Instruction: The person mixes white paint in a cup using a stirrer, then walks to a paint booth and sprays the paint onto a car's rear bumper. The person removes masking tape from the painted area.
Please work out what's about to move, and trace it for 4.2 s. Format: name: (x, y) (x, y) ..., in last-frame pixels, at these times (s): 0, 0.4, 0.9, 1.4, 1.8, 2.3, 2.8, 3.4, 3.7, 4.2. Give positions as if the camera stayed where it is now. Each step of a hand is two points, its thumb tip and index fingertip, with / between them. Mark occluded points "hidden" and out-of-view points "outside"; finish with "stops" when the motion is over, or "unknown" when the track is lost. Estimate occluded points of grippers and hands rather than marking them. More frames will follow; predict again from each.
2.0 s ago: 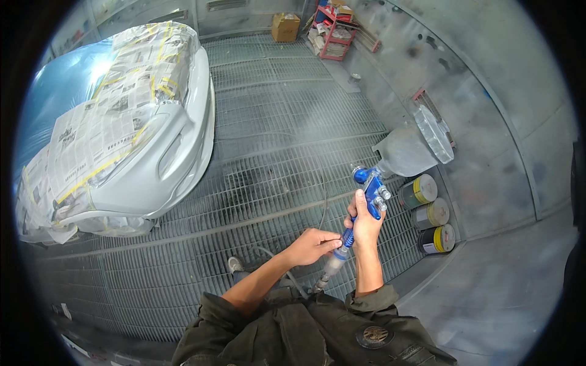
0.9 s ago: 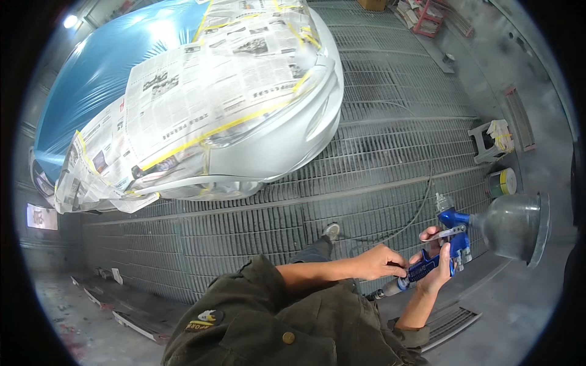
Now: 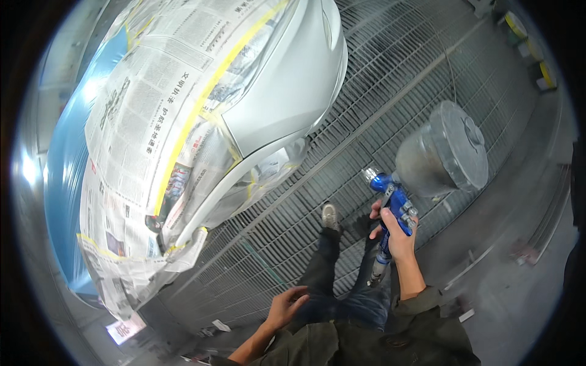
blue spray gun with paint cup: (396, 188) (360, 195) (435, 189) (454, 183) (452, 178) (365, 187) (313, 180) (334, 161) (299, 186) (342, 145)
gray air hose: (452, 82) (433, 110) (407, 177) (411, 177) (405, 176) (403, 175) (401, 175) (402, 178) (396, 173) (405, 169)
left hand: (306, 297)/(305, 288) (273, 297)/(273, 292) (276, 294)/(278, 291) (283, 295)/(283, 293) (284, 296)/(284, 293) (282, 300)/(283, 296) (275, 302)/(275, 298) (276, 301)/(276, 298) (278, 301)/(278, 298) (281, 301)/(281, 298)
right hand: (383, 210)/(377, 204) (349, 207)/(350, 196) (417, 192)/(418, 186) (436, 184)/(434, 182) (436, 182)/(432, 182) (354, 199)/(353, 189) (310, 198)/(310, 199) (325, 176)/(323, 169) (301, 205)/(294, 195) (334, 163)/(336, 168)

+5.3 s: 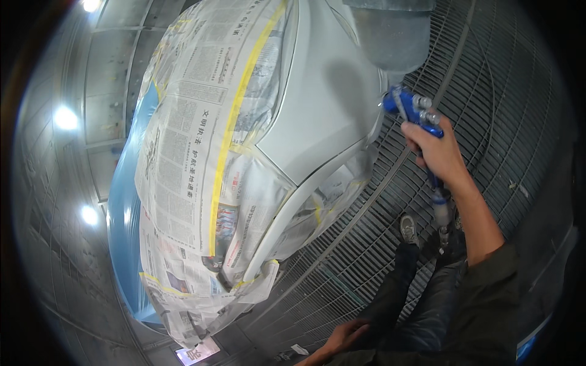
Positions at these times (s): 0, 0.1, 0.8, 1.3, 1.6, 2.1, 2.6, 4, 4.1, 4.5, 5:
blue spray gun with paint cup: (403, 99) (414, 85) (310, 107) (392, 8) (419, 39) hidden hidden hidden hidden hidden outside
gray air hose: (493, 119) (494, 123) (489, 84) (493, 74) (505, 81) (487, 304) (525, 90) hidden hidden outside outside
left hand: (367, 327)/(368, 321) (367, 327)/(369, 321) (375, 326)/(377, 320) (380, 329)/(381, 322) (392, 327)/(392, 320) (490, 315)/(498, 288) (504, 99)/(500, 94) unknown
right hand: (405, 124)/(404, 120) (414, 110)/(414, 95) (336, 142)/(357, 159) (387, 28)/(389, 12) (423, 61)/(415, 48) unknown

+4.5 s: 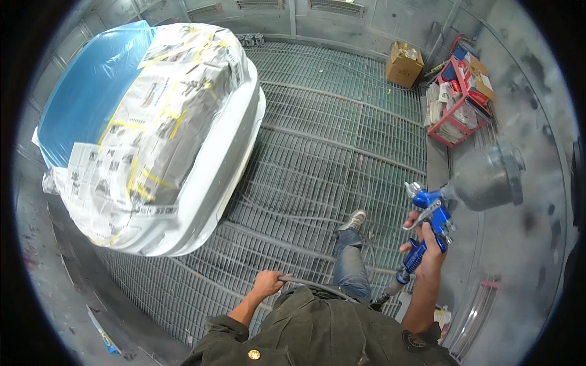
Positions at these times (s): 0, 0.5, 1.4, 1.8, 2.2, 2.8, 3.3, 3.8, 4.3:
blue spray gun with paint cup: (436, 206) (407, 49) outside outside outside (234, 3) (221, 14) (218, 20) (224, 17)
gray air hose: (316, 285) (363, 175) (341, 60) (335, 37) (309, 24) (296, 24) (296, 26) (291, 30) (300, 35)
left hand: (290, 276)/(281, 279) (337, 177)/(331, 184) (331, 64)/(329, 68) (328, 40)/(328, 45) (303, 28)/(307, 33) (302, 24)/(308, 25) (303, 23)/(308, 21) (302, 21)/(303, 24) (313, 25)/(313, 28)
right hand: (425, 222)/(421, 208) (406, 58)/(400, 56) outside outside outside (239, 3)/(237, 6) (226, 13)/(225, 16) (222, 20)/(224, 22) (230, 15)/(230, 18)

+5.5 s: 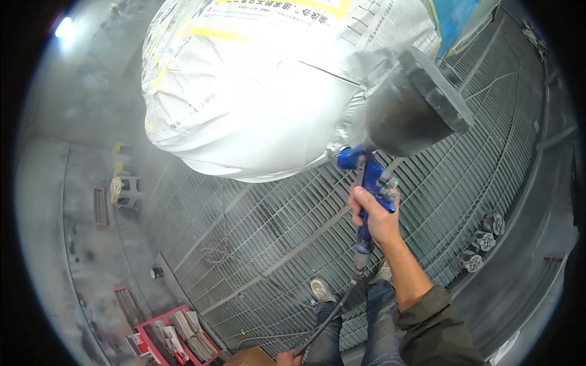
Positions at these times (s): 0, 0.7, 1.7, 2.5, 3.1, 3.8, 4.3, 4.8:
blue spray gun with paint cup: (371, 160) (304, 197) (460, 133) (493, 203) (466, 152) (407, 142) stops
gray air hose: (322, 326) (306, 329) (324, 319) (423, 227) (471, 206) (288, 229) (279, 240) (258, 251)
left hand: (298, 353)/(296, 350) (283, 348)/(282, 347) (314, 335)/(305, 336) (359, 310)/(354, 296) (379, 274)/(376, 266) (391, 238)/(388, 235) (401, 236)/(399, 232) (395, 229)/(391, 226)
right hand: (359, 186)/(357, 193) (302, 221)/(299, 218) (442, 153)/(431, 137) (477, 204)/(484, 199) (468, 165)/(466, 157) (420, 150)/(413, 144) stops

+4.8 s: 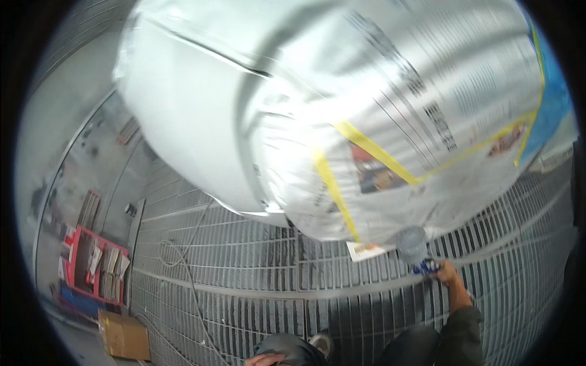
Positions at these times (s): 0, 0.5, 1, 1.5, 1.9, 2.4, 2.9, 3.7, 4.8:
blue spray gun with paint cup: (421, 261) (424, 260) (416, 283) stops
gray air hose: (179, 256) (147, 259) stops
left hand: (287, 362)/(283, 356) (306, 317)/(305, 311) (331, 298)/(331, 294) (367, 196)/(368, 178) (392, 175)/(374, 149) (400, 174)/(379, 147) (411, 165)/(401, 138) (396, 166)/(386, 142) (386, 165)/(384, 147)
right hand: (431, 274)/(432, 264) (452, 260)/(455, 255) (432, 198)/(427, 197) (420, 204)/(416, 201) (438, 229)/(435, 225) (441, 246)/(437, 243) (440, 257)/(436, 253) (440, 255)/(435, 252) (413, 191)/(412, 188)

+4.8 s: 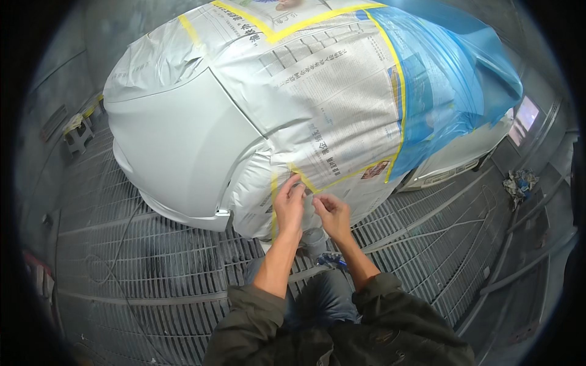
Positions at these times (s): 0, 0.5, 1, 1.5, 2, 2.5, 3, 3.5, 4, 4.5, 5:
masking newspaper sheet: (339, 110) (339, 110) (339, 110) (337, 105) (346, 107) (348, 93) (308, 74) (324, 64) (363, 61) (394, 73) (365, 76)
left hand: (302, 186)/(299, 177) (290, 187)/(289, 181) (293, 182)/(296, 174) (294, 173)/(293, 170) (296, 164)/(296, 161) (320, 155)/(320, 150) (373, 110)/(374, 103) (353, 102)/(351, 93) (340, 53)/(335, 42) (328, 147)/(337, 134) (322, 97)/(320, 86)
right hand: (315, 200)/(314, 199) (299, 178)/(302, 175) (300, 176)/(302, 177) (301, 177)/(300, 177) (305, 182)/(311, 178) (324, 162)/(330, 159) (344, 122)/(354, 110) (366, 120)/(381, 111) (357, 108)/(375, 92) (355, 140)/(359, 139) (321, 143)/(328, 125)

